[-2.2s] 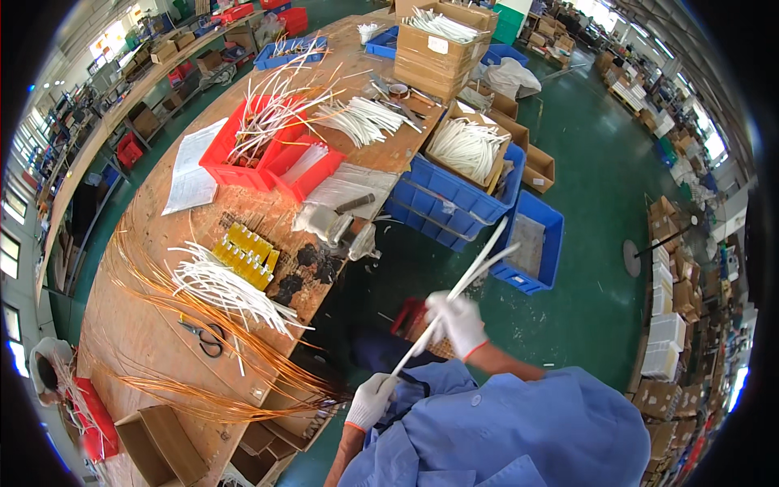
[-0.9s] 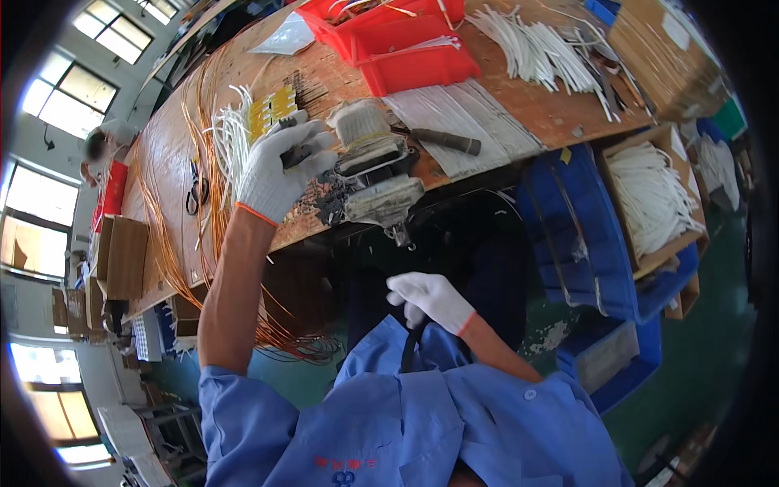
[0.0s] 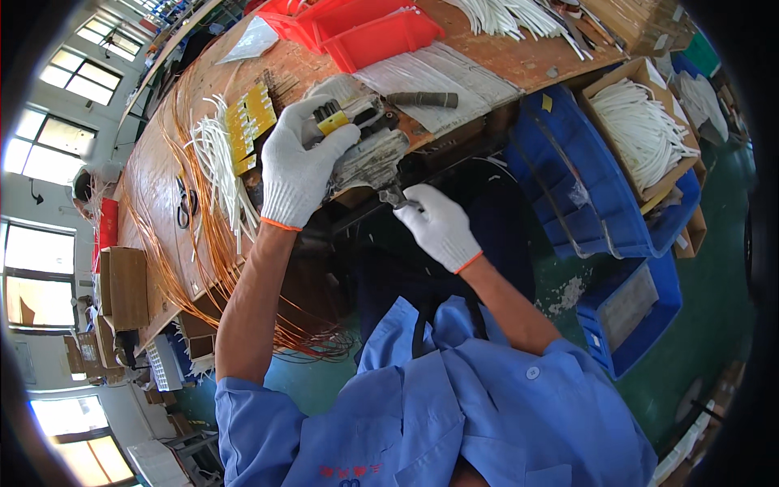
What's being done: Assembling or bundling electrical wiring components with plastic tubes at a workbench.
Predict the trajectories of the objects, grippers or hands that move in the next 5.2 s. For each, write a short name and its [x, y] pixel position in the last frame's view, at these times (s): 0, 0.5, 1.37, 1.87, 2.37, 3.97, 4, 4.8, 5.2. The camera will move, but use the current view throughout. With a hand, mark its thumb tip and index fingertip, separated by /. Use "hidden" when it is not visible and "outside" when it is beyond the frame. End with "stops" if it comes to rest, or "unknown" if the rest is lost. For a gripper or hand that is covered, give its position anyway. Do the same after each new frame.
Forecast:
metal vise handle: [402, 200] [384, 183] [393, 194] stops
copper wire strands being wound: hidden hidden [210, 267] [205, 254] [396, 254] [357, 107] [366, 121] [683, 225] [544, 207]
left hand: [349, 131]/[325, 107] [351, 129]/[328, 105] [196, 247]/[193, 252] [184, 267]/[197, 251] [212, 171]/[213, 181] [152, 210]/[150, 213] [143, 202]/[140, 203] outside/[600, 17] [514, 44]/[544, 69]
right hand: [399, 206]/[403, 203] [385, 249]/[385, 203] [429, 252]/[426, 234] [310, 377]/[293, 340] [592, 322]/[589, 301] [486, 280]/[466, 271] [480, 277]/[457, 271] [643, 274]/[634, 260] [546, 319]/[537, 310]

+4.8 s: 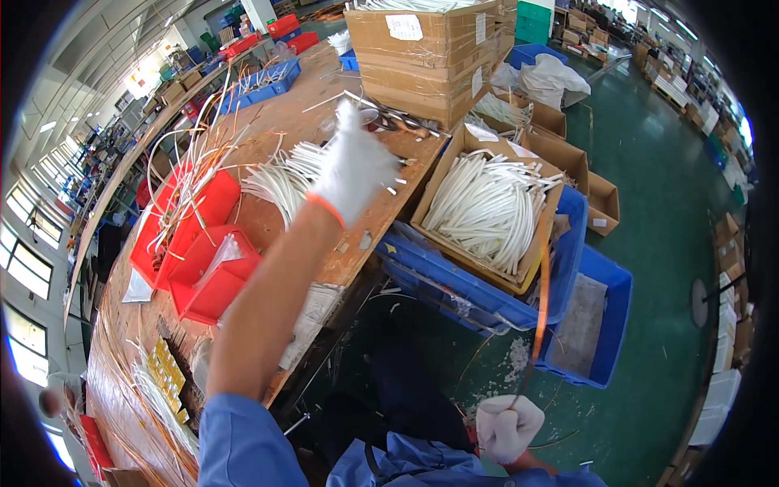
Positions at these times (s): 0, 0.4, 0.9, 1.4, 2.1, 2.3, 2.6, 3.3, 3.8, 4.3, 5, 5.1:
copper wire strands being wound: [540, 323] [382, 403] [373, 446] [344, 440] [303, 455] [297, 446] [285, 464] [286, 485] outside outside outside [328, 467]
white insulating tube: hidden hidden hidden hidden hidden [177, 452] outside outside outside outside outside outside
left hand: [347, 131]/[369, 147] [271, 323]/[306, 323] [226, 458]/[265, 472] [185, 461]/[182, 450] [200, 466]/[200, 461] [213, 478]/[207, 477] outside/[259, 484] outside/[263, 479] outside/[271, 481] outside outside outside
right hand: [503, 406]/[484, 406] [458, 445]/[448, 440] [345, 473]/[341, 470] [349, 445]/[348, 444] [311, 457]/[305, 455] [311, 451]/[295, 444] [298, 462]/[278, 457] [308, 482]/[282, 478] [316, 484]/[285, 482] outside outside/[320, 486] [355, 476]/[353, 470]

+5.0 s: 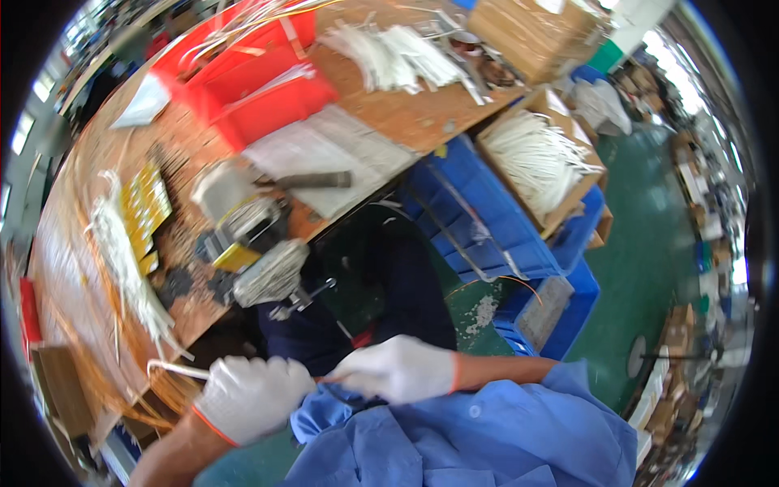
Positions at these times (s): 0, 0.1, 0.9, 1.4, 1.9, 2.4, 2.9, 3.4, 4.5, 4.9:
copper wire strands being wound: [335, 379] [351, 350] [463, 361] [474, 378] [228, 226] [251, 251] [344, 221] [336, 210] [321, 247] [317, 244]
white insulating tube: [183, 370] [154, 365] [233, 304] [240, 315] [245, 432] [277, 385] [288, 343] [287, 341] [307, 355] [332, 363]
white zip tie: hidden hidden hidden hidden hidden hidden hidden [300, 87] [291, 305] [295, 305]
left hand: [295, 391]/[269, 390] [294, 377]/[278, 374] [376, 337]/[373, 329] [397, 349]/[397, 344] [230, 278]/[217, 256] [254, 276]/[238, 254] [266, 287]/[260, 278] [271, 279]/[253, 255] [279, 255]/[254, 232] [328, 272]/[285, 254]
right hand: [356, 384]/[341, 375] [389, 365]/[383, 358] [430, 329]/[420, 324] [434, 330]/[428, 329] [252, 208]/[245, 201] [280, 235]/[273, 225] [334, 67]/[333, 65] [400, 34]/[399, 49] [361, 273]/[359, 263] [255, 288]/[259, 271]

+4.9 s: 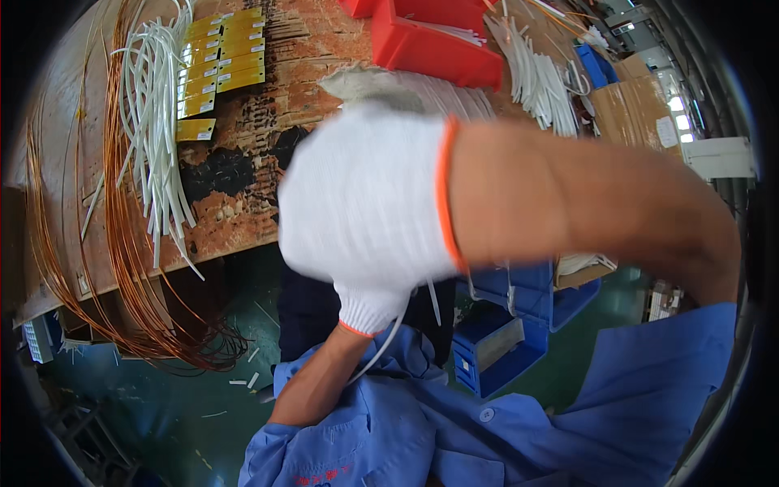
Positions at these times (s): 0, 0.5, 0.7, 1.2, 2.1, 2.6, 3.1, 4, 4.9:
copper wire strands being wound: [450, 230] [456, 226] [417, 261] [412, 218] [409, 223] [408, 227] [437, 254] [393, 192] [402, 209]
left hand: [415, 252]/[369, 210] [403, 226]/[395, 184] [399, 224]/[389, 189] [395, 225]/[384, 179] [425, 235]/[385, 193] [425, 222]/[389, 183] [449, 229]/[407, 174] [434, 217]/[398, 190] [432, 216]/[401, 185]
right hand: [369, 248]/[368, 226] [470, 259]/[473, 250] [438, 315]/[447, 306] [446, 194]/[430, 192] [387, 265]/[378, 237] [420, 311]/[421, 271] [459, 330]/[464, 303] [389, 162]/[374, 145] [476, 233]/[476, 229]

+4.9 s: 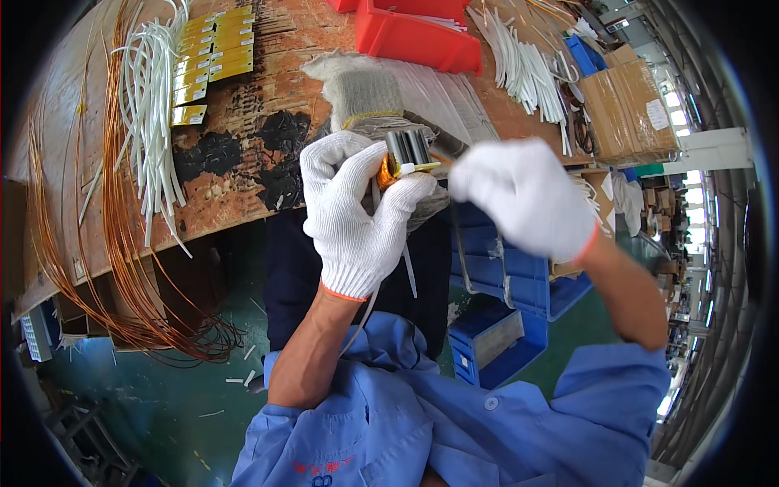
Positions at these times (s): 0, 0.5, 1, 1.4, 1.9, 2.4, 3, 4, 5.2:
copper wire strands being wound: [386, 174] [382, 165] [416, 184] [387, 175] [390, 177] [394, 180] [397, 180] [393, 175] [391, 182]
white insulating tube: [369, 310] [372, 306] [368, 305] [371, 307] [364, 310] [366, 198] [353, 345] [364, 325] [364, 344]
left hand: [417, 184]/[387, 154] [427, 185]/[392, 159] [432, 202]/[390, 148] [418, 181]/[377, 151] [407, 193]/[366, 161] [420, 202]/[362, 159] [425, 203]/[372, 159] [404, 190]/[359, 156] [395, 192]/[364, 159]
right hand: [459, 196]/[460, 195] [352, 126]/[361, 123] [447, 311]/[453, 300] [395, 135]/[405, 131] [338, 182]/[342, 164] [376, 282]/[374, 257] [404, 301]/[400, 281] [426, 156]/[444, 166] [416, 275]/[419, 250]

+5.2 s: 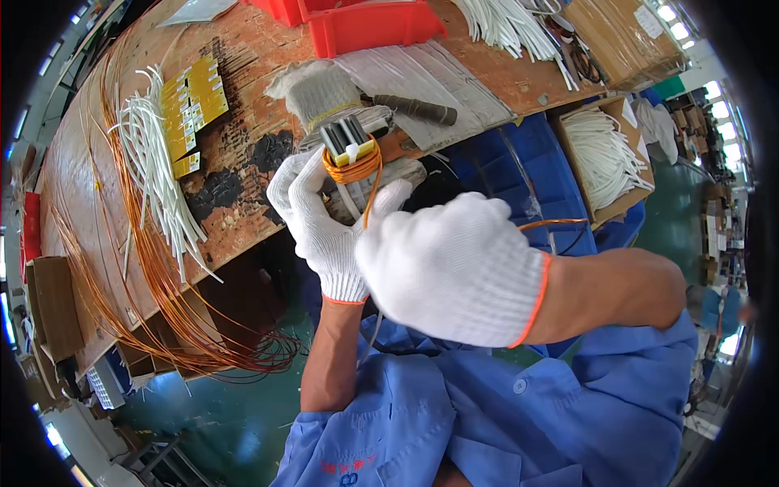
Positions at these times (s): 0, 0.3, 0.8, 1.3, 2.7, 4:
white insulating tube: [375, 331] [380, 307] [381, 301] [380, 302] [369, 315] [369, 321]
left hand: [378, 177]/[332, 155] [394, 172]/[339, 151] [402, 186]/[342, 141] [394, 173]/[333, 138] [398, 191]/[343, 137] [399, 179]/[332, 137]
right hand: [406, 255]/[401, 229] [310, 156]/[341, 128] [438, 279]/[444, 270] [409, 151]/[429, 151] [399, 259]/[399, 245] [387, 251]/[377, 213]

